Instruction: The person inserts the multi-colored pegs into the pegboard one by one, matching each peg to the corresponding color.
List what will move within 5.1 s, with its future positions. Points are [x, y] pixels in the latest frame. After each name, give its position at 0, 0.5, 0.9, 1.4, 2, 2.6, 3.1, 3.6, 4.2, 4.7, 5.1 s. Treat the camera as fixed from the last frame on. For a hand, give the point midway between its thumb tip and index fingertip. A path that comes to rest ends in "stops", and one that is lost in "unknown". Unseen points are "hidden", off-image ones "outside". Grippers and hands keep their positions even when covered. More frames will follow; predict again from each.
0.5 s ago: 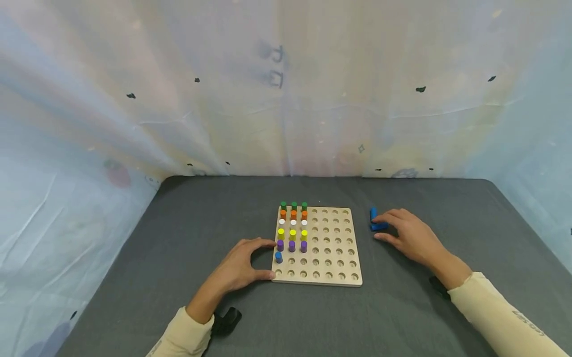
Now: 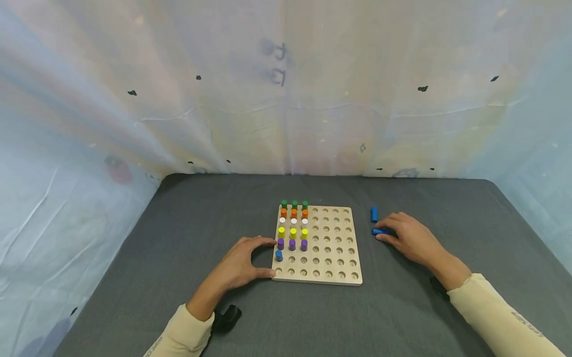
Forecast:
blue cylindrical peg: [380, 231] [377, 232] [378, 229] [368, 232] [340, 244] [302, 252] [292, 253] stops
right hand: [373, 234] [369, 235] [371, 232] [362, 236] [334, 249] [296, 257] [287, 257] [291, 254] [359, 217] [372, 215] [370, 218]

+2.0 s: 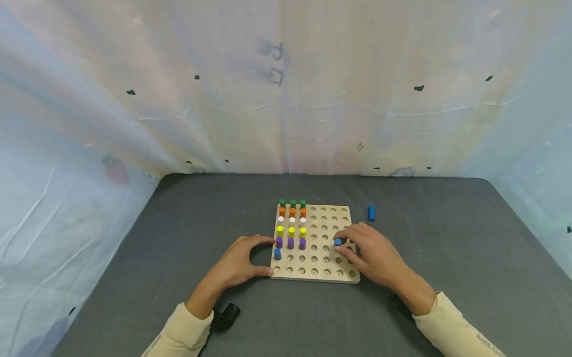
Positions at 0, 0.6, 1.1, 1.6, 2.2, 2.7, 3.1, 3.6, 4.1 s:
blue cylindrical peg: [338, 242] [300, 251] [291, 252] stops
right hand: [332, 248] [294, 256] [285, 255] [290, 253] [356, 216] [369, 214] stops

